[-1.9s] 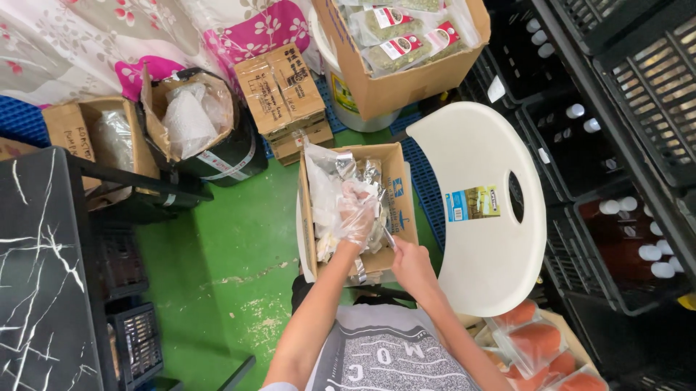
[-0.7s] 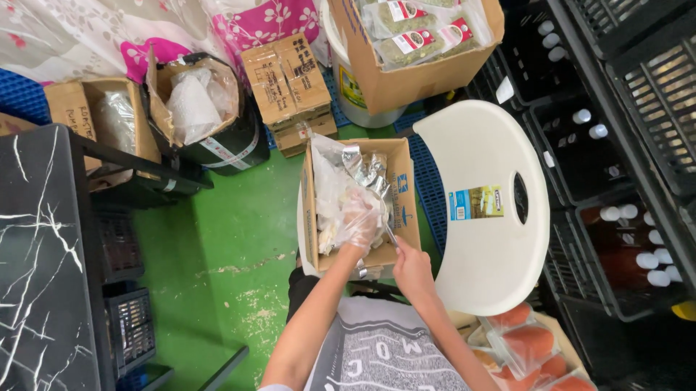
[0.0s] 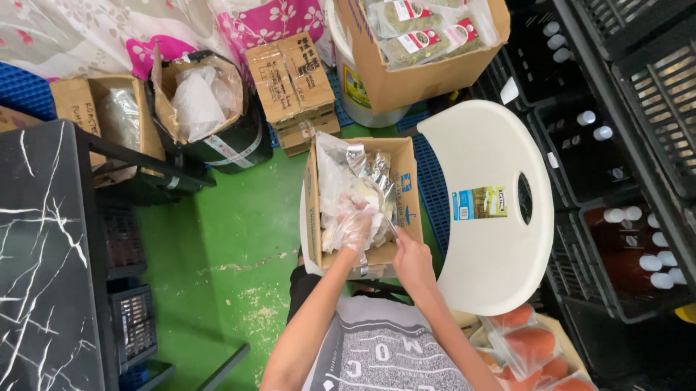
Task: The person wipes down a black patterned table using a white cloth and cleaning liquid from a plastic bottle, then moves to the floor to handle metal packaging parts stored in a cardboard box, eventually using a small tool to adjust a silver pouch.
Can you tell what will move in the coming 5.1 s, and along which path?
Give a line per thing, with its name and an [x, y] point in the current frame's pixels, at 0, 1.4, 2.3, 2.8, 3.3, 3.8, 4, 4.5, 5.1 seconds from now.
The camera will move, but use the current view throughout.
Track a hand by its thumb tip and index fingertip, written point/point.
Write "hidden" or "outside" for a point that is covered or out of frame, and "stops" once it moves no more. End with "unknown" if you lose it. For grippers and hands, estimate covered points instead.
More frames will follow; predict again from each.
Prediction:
metal spoon: [393, 228] [394, 231] [387, 234] [392, 236] [392, 237] [390, 238] [392, 239] [390, 243] [387, 242]
left hand: [372, 210]/[359, 203] [369, 195]/[364, 191] [379, 212]/[366, 203] [385, 196]/[372, 190] [361, 210]/[361, 208] [358, 215]/[353, 206] [371, 208]/[359, 197] [376, 218]/[370, 212] [378, 209]/[370, 205]
right hand: [398, 240]/[392, 227] [403, 250]/[396, 239] [395, 251]/[389, 239] [403, 255]/[395, 242] [403, 254]/[398, 242] [401, 255]/[396, 242] [403, 255]/[397, 243] [402, 259]/[396, 246] [395, 258]/[388, 243]

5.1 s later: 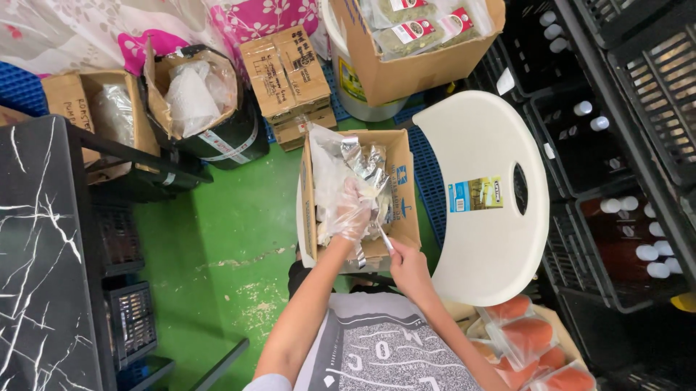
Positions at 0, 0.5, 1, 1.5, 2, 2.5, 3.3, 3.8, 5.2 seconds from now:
left hand: [376, 204]/[367, 200] [377, 207]/[364, 202] [362, 200]/[353, 196] [367, 212]/[350, 205] [377, 222]/[368, 214] [358, 207]/[351, 198] [370, 219]/[364, 203] [370, 215]/[361, 194] [373, 212]/[372, 197]

